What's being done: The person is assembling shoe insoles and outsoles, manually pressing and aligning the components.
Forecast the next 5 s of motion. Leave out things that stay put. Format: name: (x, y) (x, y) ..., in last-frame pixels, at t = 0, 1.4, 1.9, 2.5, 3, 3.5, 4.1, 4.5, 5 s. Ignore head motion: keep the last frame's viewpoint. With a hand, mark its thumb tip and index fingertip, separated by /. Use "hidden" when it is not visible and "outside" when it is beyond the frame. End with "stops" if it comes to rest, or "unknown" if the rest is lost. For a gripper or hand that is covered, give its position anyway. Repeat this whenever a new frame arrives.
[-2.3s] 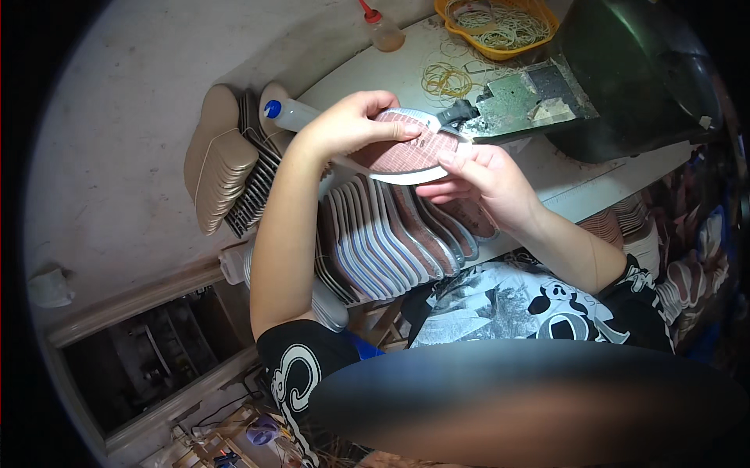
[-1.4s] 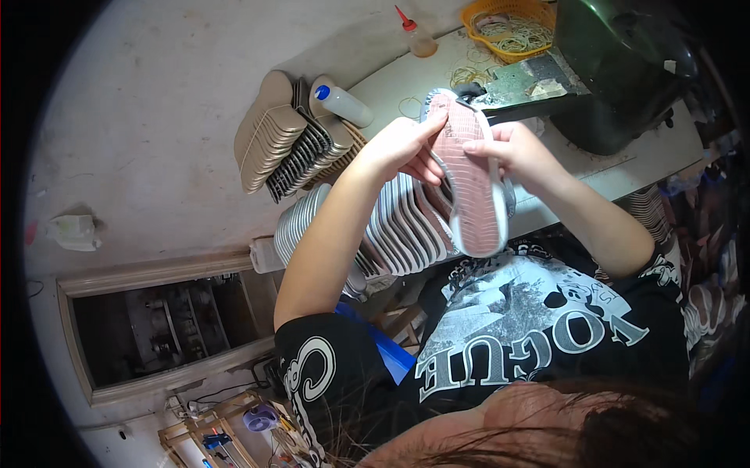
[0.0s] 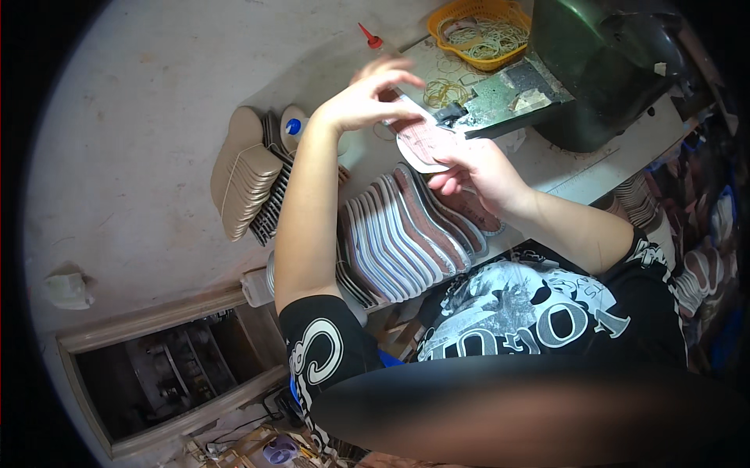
pink insole with silver edging: (420, 136) (409, 209) (469, 194) (442, 175) (446, 203) (454, 205) (456, 193) (441, 199) (449, 197)
left hand: (414, 119)/(418, 85) (420, 141)/(412, 159) (424, 138)/(420, 169) (400, 118)/(401, 146) (450, 209)/(443, 189) (453, 208)/(450, 187) (464, 208)/(455, 194) (443, 207)/(440, 192) (464, 202)/(453, 198)
right hand: (438, 150)/(430, 163) (430, 134)/(423, 146) (448, 175)/(445, 183) (457, 181)/(451, 189) (472, 194)/(475, 181) (475, 190)/(480, 196) (478, 197)/(479, 194) (470, 199)/(472, 198) (473, 199)/(482, 193)

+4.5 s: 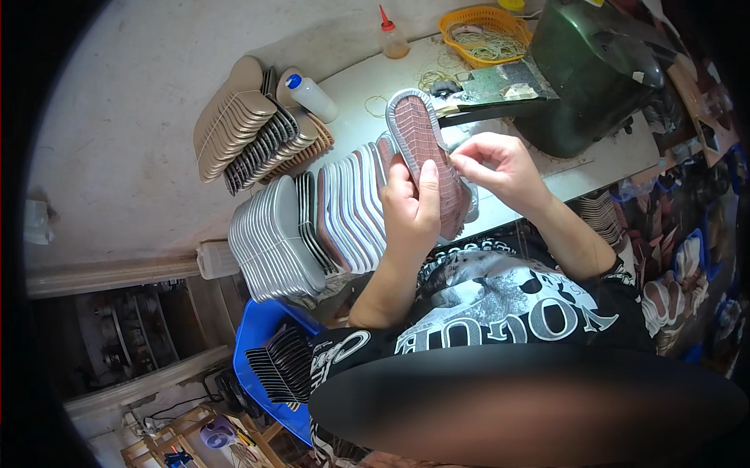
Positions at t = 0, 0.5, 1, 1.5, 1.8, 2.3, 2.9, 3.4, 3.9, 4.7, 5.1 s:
pink insole with silver edging: (428, 161) (435, 160) (437, 169) (434, 164) (432, 162) (436, 163) (439, 165) (440, 167) (434, 158) (434, 163) (446, 142)
left hand: (429, 168)/(427, 156) (451, 164)/(440, 162) (450, 166)/(443, 154) (435, 156)/(441, 153) (436, 157)/(439, 168) (442, 155)/(443, 166) (430, 151)/(439, 166) (428, 137)/(442, 151) (432, 143)/(439, 154) (398, 117)/(403, 120) (419, 96)/(405, 106)
right hand: (456, 165)/(457, 166) (458, 167)/(467, 163) (465, 174)/(466, 173) (458, 172)/(458, 164) (458, 152)/(459, 156) (456, 160)/(463, 157) (452, 162)/(461, 157) (462, 153)/(466, 156) (452, 154)/(463, 149) (462, 205)/(445, 197) (465, 165)/(446, 166)

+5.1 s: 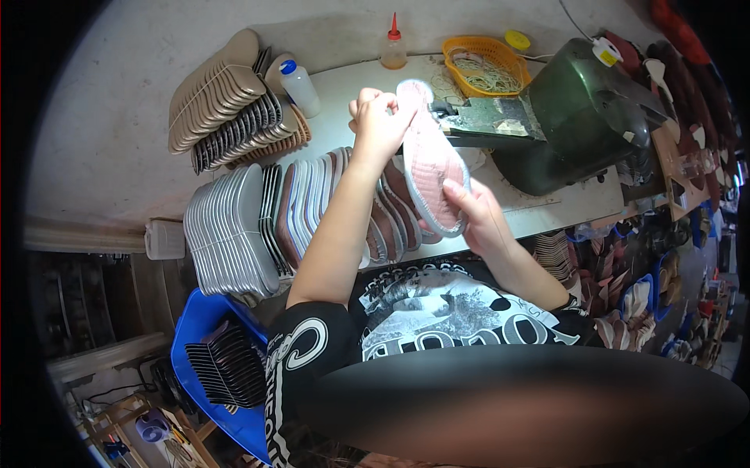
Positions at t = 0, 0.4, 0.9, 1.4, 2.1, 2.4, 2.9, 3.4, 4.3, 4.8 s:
pink insole with silver edging: (431, 160) (407, 163) (384, 189) (383, 196) hidden hidden hidden (385, 207) stops
pink insole with silver edging: hidden hidden (353, 201) (351, 205) (367, 191) (385, 202) (398, 195) (392, 151) (410, 138) (394, 128)
left hand: (414, 110)/(397, 116) (388, 111)/(384, 121) (361, 216)/(340, 210) (358, 233)/(346, 227) (426, 266)/(418, 267) (384, 207)/(378, 192) (397, 198)/(399, 187) (396, 121)/(386, 111) (404, 81)/(363, 80) (405, 125)/(396, 111)
right hand: (450, 186)/(429, 184) (423, 206)/(413, 201) (392, 211)/(395, 205) (407, 227)/(412, 198) (404, 216)/(382, 208) (411, 227)/(393, 224) (418, 220)/(419, 230) (427, 209)/(418, 218) (425, 166)/(407, 175) (434, 131)/(408, 142)

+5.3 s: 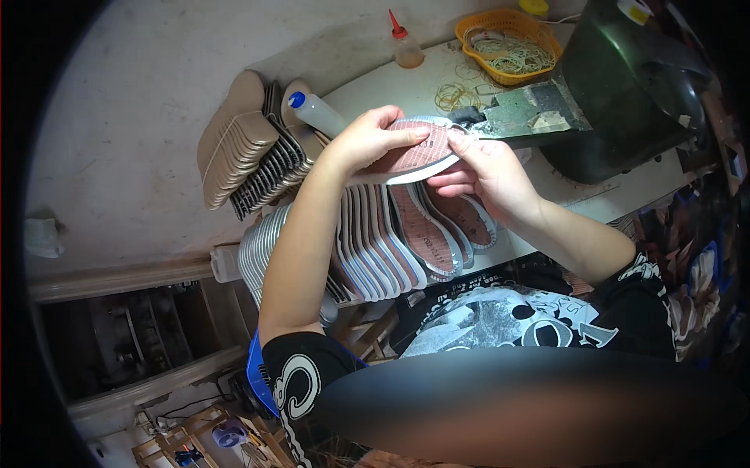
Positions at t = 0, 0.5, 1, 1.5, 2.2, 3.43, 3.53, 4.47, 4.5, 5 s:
pink insole with silver edging: (404, 152) (430, 197) (453, 186) (446, 157) (422, 141) (470, 187) (469, 176) (443, 239) stops
left hand: (426, 138)/(412, 138) (434, 140)/(423, 163) (439, 149)/(423, 172) (422, 107)/(400, 137) (430, 132)/(414, 121) (438, 130)/(422, 158) (437, 121)/(418, 148) (444, 225)/(444, 252) (446, 227)/(445, 253) (437, 239)/(448, 250)
right hand: (456, 135)/(435, 150) (445, 167)/(438, 177) (462, 167)/(454, 176) (466, 204)/(452, 218) (458, 145)/(437, 161) (487, 201)/(477, 209) (499, 190)/(485, 203) (466, 236)/(480, 233) (467, 238)/(482, 236) (459, 245)/(463, 236)

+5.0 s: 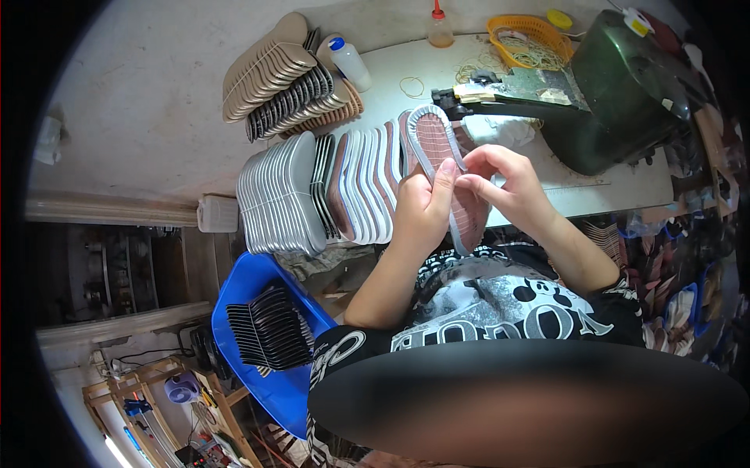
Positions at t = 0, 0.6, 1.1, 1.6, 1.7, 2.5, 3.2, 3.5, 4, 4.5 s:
pink insole with silver edging: (448, 177) (437, 176) (438, 167) (464, 137) (473, 133) (424, 175) (427, 171) (436, 179) stops
pink insole with white-silver edging: hidden hidden hidden hidden hidden (396, 178) (392, 181) (388, 193) (420, 167) (443, 159)
left hand: (447, 165)/(452, 186) (442, 172)/(445, 179) (442, 164)/(440, 171) (436, 89)/(425, 96) (448, 84)/(438, 95) (423, 219)/(397, 200) (396, 211)/(392, 215) (413, 226)/(406, 229) (395, 160)/(382, 150) (455, 163)/(443, 156)
right hand: (466, 177)/(470, 172) (460, 173)/(460, 177) (467, 163)/(470, 160) (485, 189)/(466, 197) (493, 174)/(473, 180) (450, 213)/(475, 226) (446, 188)/(468, 190) (441, 180)/(443, 177) (459, 194)/(446, 175) (452, 191)/(463, 197)

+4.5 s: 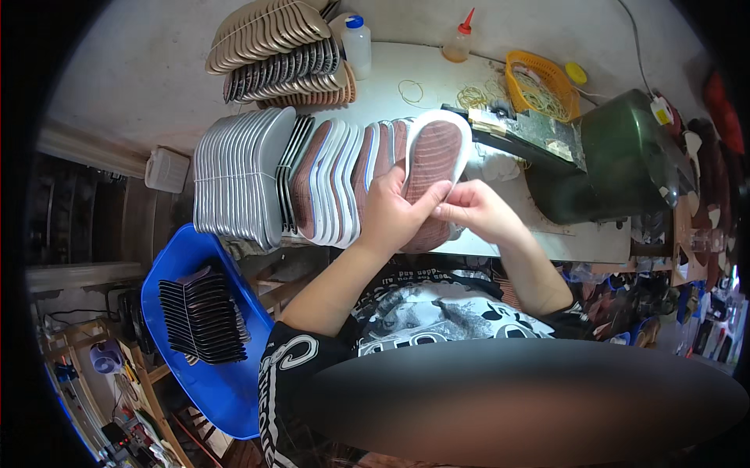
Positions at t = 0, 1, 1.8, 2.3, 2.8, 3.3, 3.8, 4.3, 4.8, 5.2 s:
pink insole with white-silver edging: (432, 179) (469, 136) (453, 118) (429, 114) (430, 159) (456, 173) (460, 151) (453, 114) (454, 120) (444, 114)
left hand: (448, 188)/(433, 176) (480, 95)/(458, 93) (465, 114)/(454, 102) (453, 112)/(426, 105) (459, 114)/(433, 134) (458, 135)/(430, 147) (453, 105)/(424, 116) (459, 76)/(443, 31) (456, 110)/(443, 89) (458, 109)/(439, 103)
right hand: (434, 214)/(441, 222) (474, 191)/(455, 194) (486, 134)/(457, 137) (488, 124)/(459, 135) (482, 126)/(458, 134) (475, 148)/(456, 150) (472, 214)/(458, 224) (477, 143)/(458, 150) (484, 129)/(458, 136) (485, 122)/(460, 130)

